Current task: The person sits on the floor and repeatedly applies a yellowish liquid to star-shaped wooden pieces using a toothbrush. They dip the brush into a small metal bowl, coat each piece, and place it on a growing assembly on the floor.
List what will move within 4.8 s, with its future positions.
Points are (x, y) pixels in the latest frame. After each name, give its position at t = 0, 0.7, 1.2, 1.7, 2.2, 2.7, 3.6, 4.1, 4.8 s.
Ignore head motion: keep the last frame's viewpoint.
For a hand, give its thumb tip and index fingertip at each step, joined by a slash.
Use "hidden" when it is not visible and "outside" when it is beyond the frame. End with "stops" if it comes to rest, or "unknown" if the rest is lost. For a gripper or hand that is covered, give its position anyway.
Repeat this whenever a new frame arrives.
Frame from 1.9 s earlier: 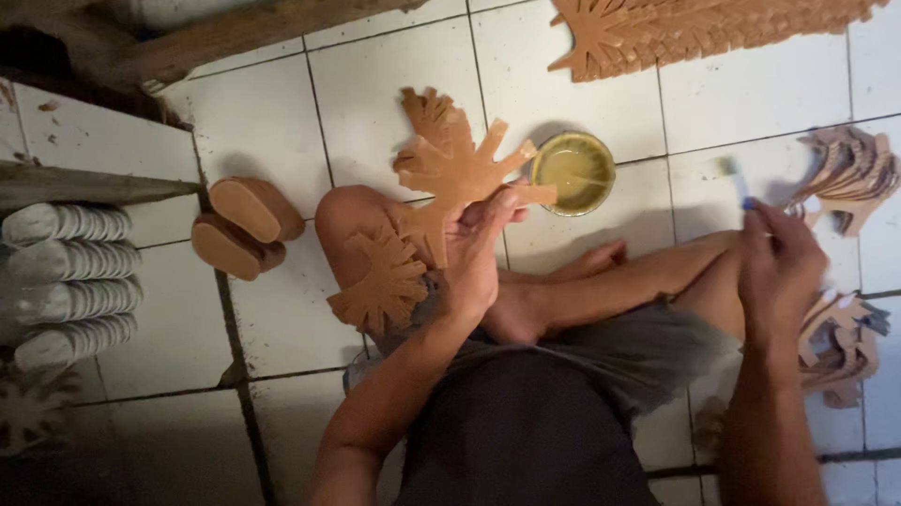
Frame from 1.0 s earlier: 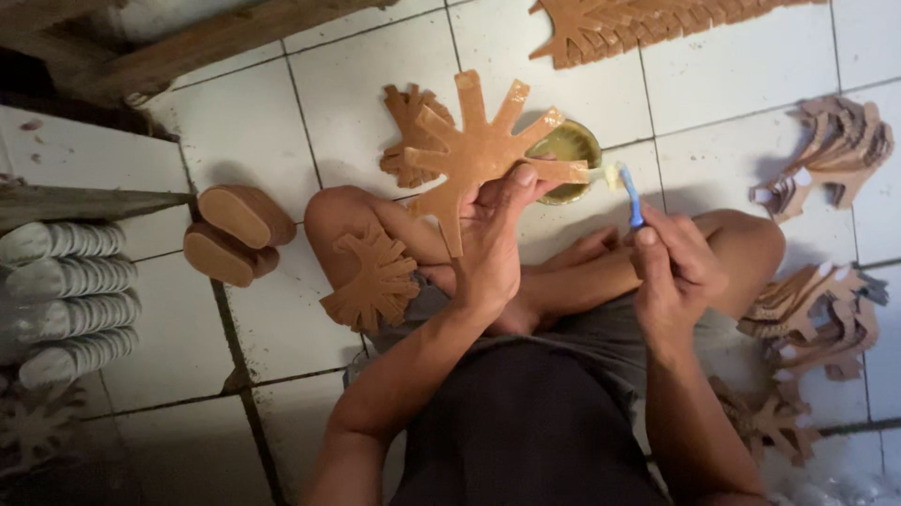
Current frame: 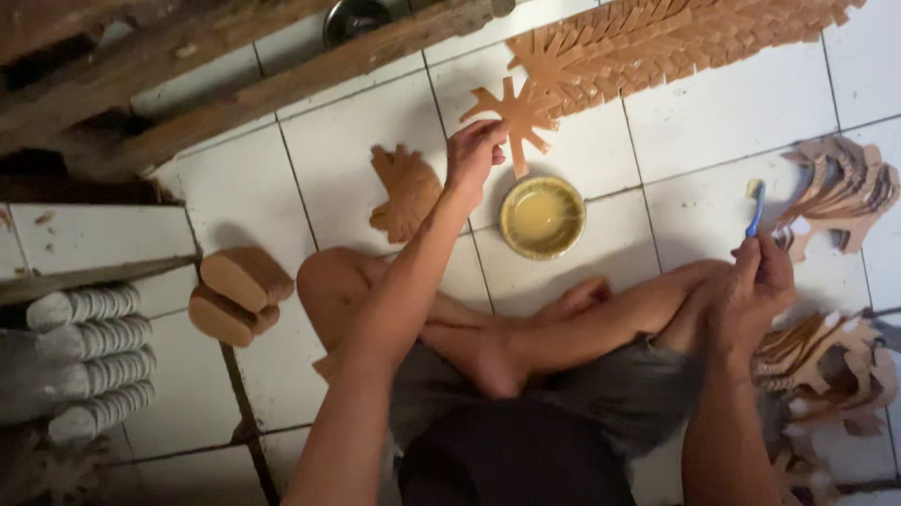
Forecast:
blue toothbrush: (756, 218) (734, 182) (730, 181) (724, 186) (542, 219) (774, 250) (598, 339) (672, 331) (628, 312)
tan star-shaped cutout: (515, 114) (528, 69) stops
tan star-shaped cutout: (408, 190) (408, 190) (408, 190) (408, 190) (413, 180) (414, 205) (513, 349) (532, 335) (527, 347)
left hand: (508, 122)/(510, 125) (530, 54)/(530, 60) (530, 55)/(529, 64) (479, 94)/(473, 87) (410, 188)/(381, 177) (383, 215)/(384, 210) (505, 372)/(519, 334) (514, 380)/(523, 337) (511, 394)/(523, 350)
right hand: (751, 253)/(751, 240) (735, 206)/(737, 201) (734, 203)/(733, 201) (728, 206)/(734, 199) (553, 232)/(548, 219) (765, 272)/(768, 260) (617, 368)/(614, 344) (678, 359)/(674, 334) (651, 344)/(648, 323)

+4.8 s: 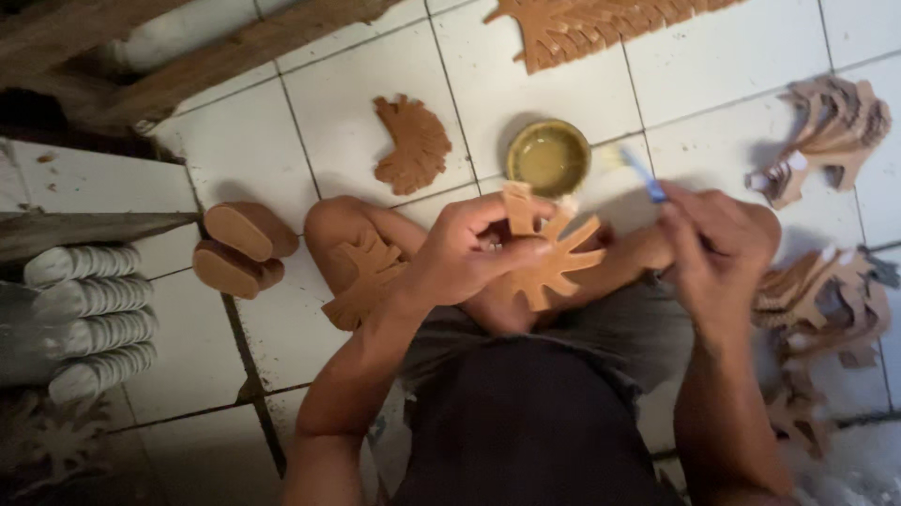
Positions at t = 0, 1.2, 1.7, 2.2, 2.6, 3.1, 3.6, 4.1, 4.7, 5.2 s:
blue toothbrush: (648, 181) (673, 201) (612, 205) (618, 221) (671, 188) (606, 211) (619, 187) (597, 212) (602, 158) (574, 176)
tan star-shaped cutout: (542, 257) (522, 233) (520, 234) (522, 239) (511, 213) (516, 213) (510, 217) (496, 187) (485, 189) (443, 182)
left hand: (541, 252)/(551, 212) (534, 232)/(545, 216) (524, 222)/(539, 182) (524, 228)/(539, 187) (490, 199)/(496, 161) (495, 199)/(509, 163) (487, 208)/(493, 167) (488, 195)/(478, 149) (441, 198)/(464, 183) (458, 208)/(454, 185)
right hand: (671, 209)/(667, 189) (690, 222)/(686, 199) (634, 227)/(634, 203) (645, 234)/(645, 209) (684, 216)/(680, 192) (623, 229)/(624, 208) (639, 217)/(632, 200) (613, 237)/(606, 214) (617, 181)/(616, 165) (595, 197)/(593, 185)

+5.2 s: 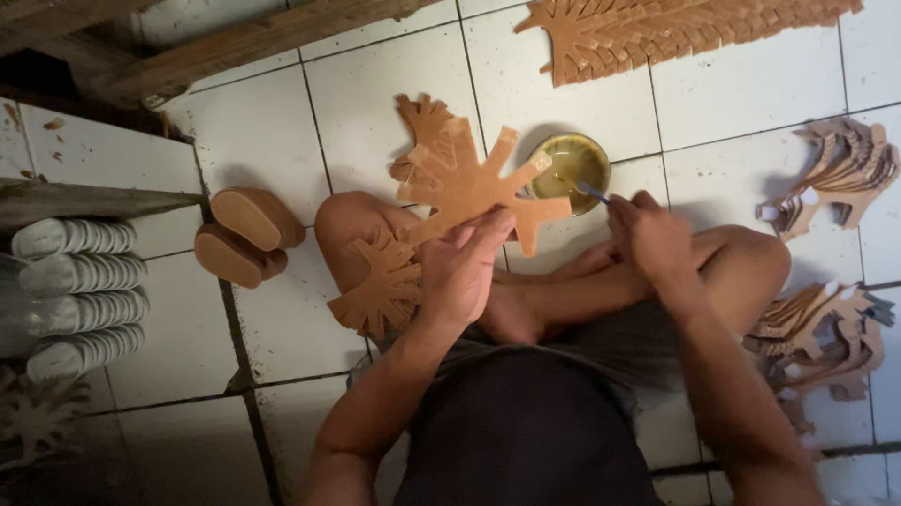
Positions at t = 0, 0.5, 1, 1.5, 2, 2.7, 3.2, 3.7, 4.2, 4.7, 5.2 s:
blue toothbrush: (598, 195) (674, 229) (647, 220) (764, 178) (772, 168) (760, 139) (758, 138) (760, 135) (723, 154) (589, 175) outside
tan star-shaped cutout: (476, 191) (517, 172) (513, 174) (498, 149) (523, 78) (552, 26) (550, 30) (553, 26) (551, 40) stops
tan star-shaped cutout: (377, 287) (377, 287) (377, 287) (377, 287) (377, 287) (377, 287) (377, 287) (377, 287) (377, 287) (377, 287) (384, 266)
left hand: (497, 221)/(495, 198) (554, 196)/(570, 171) (550, 195)/(563, 172) (516, 175)/(519, 177) (522, 68)/(523, 74) outside/(554, 22) (554, 8)/(549, 25) (556, 4)/(550, 27) (454, 104)/(410, 81) (391, 120)/(380, 107) (404, 288)/(374, 265)
right hand: (618, 219)/(616, 206) (686, 258)/(686, 236) (664, 246)/(665, 223) (766, 211)/(760, 195) (769, 204)/(762, 199) (764, 163)/(759, 166) (762, 162)/(752, 166) (766, 156)/(760, 161) (733, 182)/(734, 175) (604, 188)/(599, 185) outside/(885, 229)

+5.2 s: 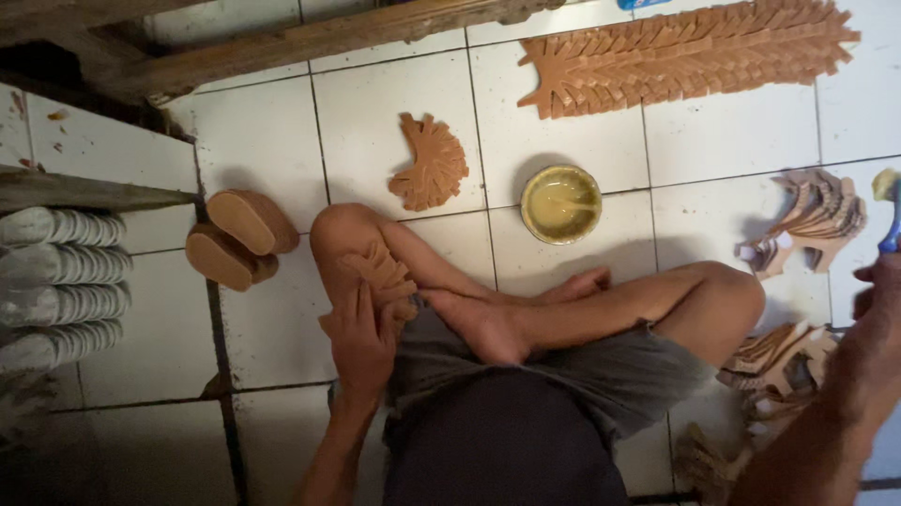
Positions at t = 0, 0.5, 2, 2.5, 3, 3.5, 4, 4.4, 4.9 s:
blue toothbrush: (894, 228) (633, 255) (634, 292) (612, 277) (643, 294) (613, 288) (650, 262) (654, 246) (613, 284)
tan star-shaped cutout: (374, 282) (428, 313) (521, 294) (528, 301) (511, 275) (509, 278) (509, 281) (506, 282) (490, 261)
left hand: (393, 306)/(365, 281) (430, 316)/(427, 311) (525, 301)/(541, 273) (538, 309)/(555, 278) (530, 299)/(542, 275) (532, 303)/(547, 275) (533, 312)/(545, 285) (528, 312)/(535, 301) (529, 280)/(520, 246)
right hand: (873, 284)/(850, 283) (643, 281)/(642, 256) (652, 307)/(653, 287) (645, 302)/(646, 277) (660, 313)/(660, 292) (637, 308)/(640, 284) (659, 289)/(664, 274) (674, 286)/(674, 259) (633, 313)/(632, 293)

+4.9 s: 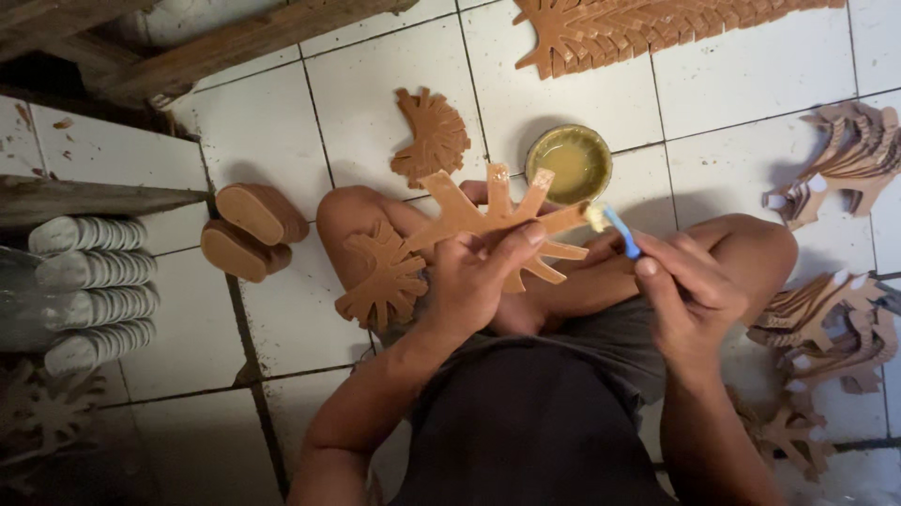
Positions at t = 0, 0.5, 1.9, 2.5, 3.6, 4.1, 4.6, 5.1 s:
blue toothbrush: (622, 232) (613, 233) (650, 218) (683, 181) (623, 237) (570, 173) (754, 189) (622, 205)
tan star-shaped cutout: (496, 225) (493, 223) (511, 214) (490, 204) (489, 191) (480, 193) (484, 173) (484, 169)
left hand: (530, 233)/(520, 199) (532, 228)/(528, 201) (546, 223)/(550, 204) (514, 222)/(521, 204) (520, 206)/(528, 180) (489, 215)/(483, 196) (509, 184)/(525, 169) (520, 176)/(543, 158)
right hand: (645, 260)/(643, 240) (638, 250)/(636, 227) (602, 237)/(603, 233) (682, 214)/(678, 193) (639, 251)/(637, 226) (577, 185)/(581, 175) (749, 224)/(744, 220) (630, 231)/(629, 205)

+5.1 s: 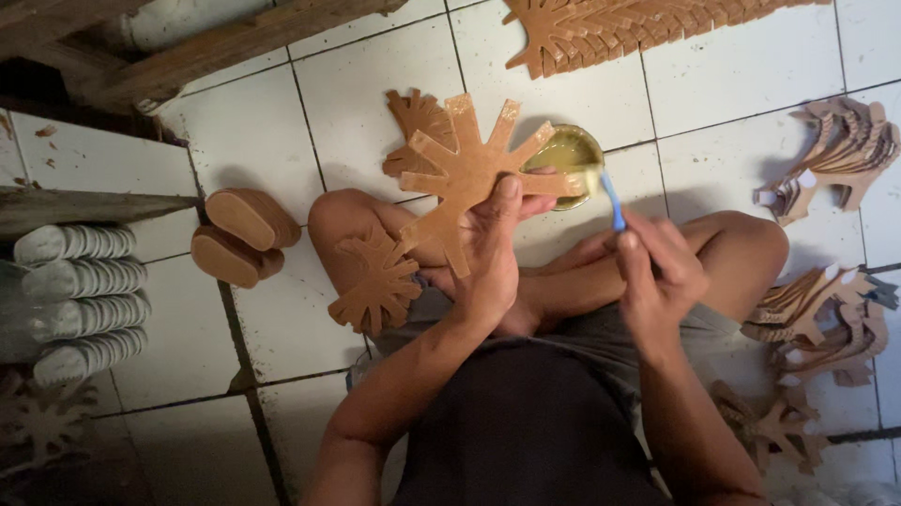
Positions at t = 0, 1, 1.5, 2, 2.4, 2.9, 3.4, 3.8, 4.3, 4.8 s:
blue toothbrush: (614, 205) (790, 171) (757, 134) (748, 124) (743, 121) (747, 131) (726, 155) (602, 175) (589, 177) (810, 181)
tan star-shaped cutout: (476, 171) (483, 94) (523, 18) (522, 23) stops
left hand: (511, 179)/(534, 161) (479, 106)/(485, 102) outside/(527, 3) outside/(523, 7) outside/(525, 8) (455, 75)/(454, 82) (424, 133)/(410, 128) (420, 160)/(409, 144) (436, 161)/(421, 141) (433, 133)/(416, 119)
right hand: (622, 232)/(622, 206) (783, 195)/(766, 194) (757, 158)/(754, 160) (747, 148)/(744, 152) (744, 144)/(741, 150) (750, 157)/(751, 152) (733, 179)/(739, 171) (619, 194)/(616, 177) (632, 198)/(627, 185) (816, 217)/(805, 209)

